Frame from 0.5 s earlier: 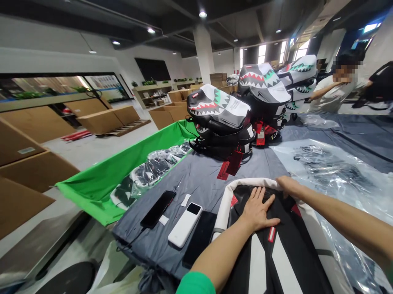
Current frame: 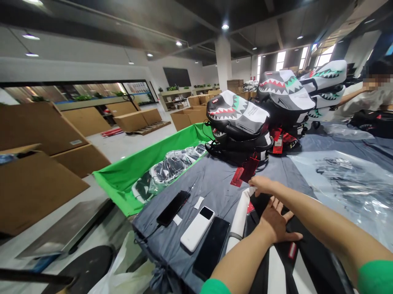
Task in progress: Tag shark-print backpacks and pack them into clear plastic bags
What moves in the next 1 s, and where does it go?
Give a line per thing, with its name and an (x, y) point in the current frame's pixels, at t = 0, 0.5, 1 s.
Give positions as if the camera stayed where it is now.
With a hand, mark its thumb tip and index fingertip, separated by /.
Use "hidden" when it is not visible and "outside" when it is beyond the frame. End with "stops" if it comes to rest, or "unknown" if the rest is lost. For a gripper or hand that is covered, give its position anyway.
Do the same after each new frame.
black backpack with white padded trim: (292, 265) (288, 256) (292, 262)
left hand: (304, 238)/(296, 208) (290, 202)/(291, 191) outside
right hand: (255, 194)/(252, 186) (270, 227)/(265, 219) (279, 261)/(268, 244)

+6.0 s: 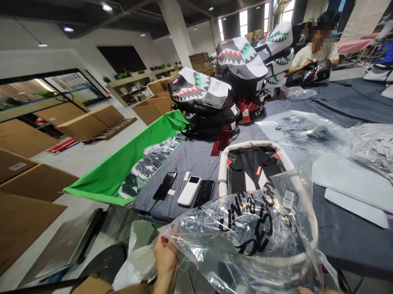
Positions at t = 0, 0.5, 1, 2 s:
clear plastic bag with black lettering: (249, 229) (252, 231) (299, 183) (265, 193)
left hand: (181, 228)/(173, 229) (186, 224)/(179, 227) (246, 200)/(249, 201) (205, 237)/(208, 238)

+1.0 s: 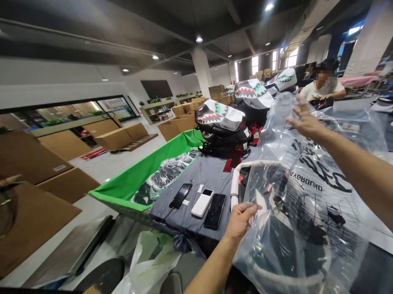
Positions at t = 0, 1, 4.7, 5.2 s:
black backpack with white padded trim: (279, 216) (279, 216) (281, 232) (277, 215)
clear plastic bag with black lettering: (304, 196) (275, 208) (283, 233) (279, 230)
left hand: (259, 207)/(261, 212) (219, 244)/(220, 248) (230, 242)/(228, 236) unknown
right hand: (285, 117)/(290, 104) (302, 247)/(286, 224) unknown

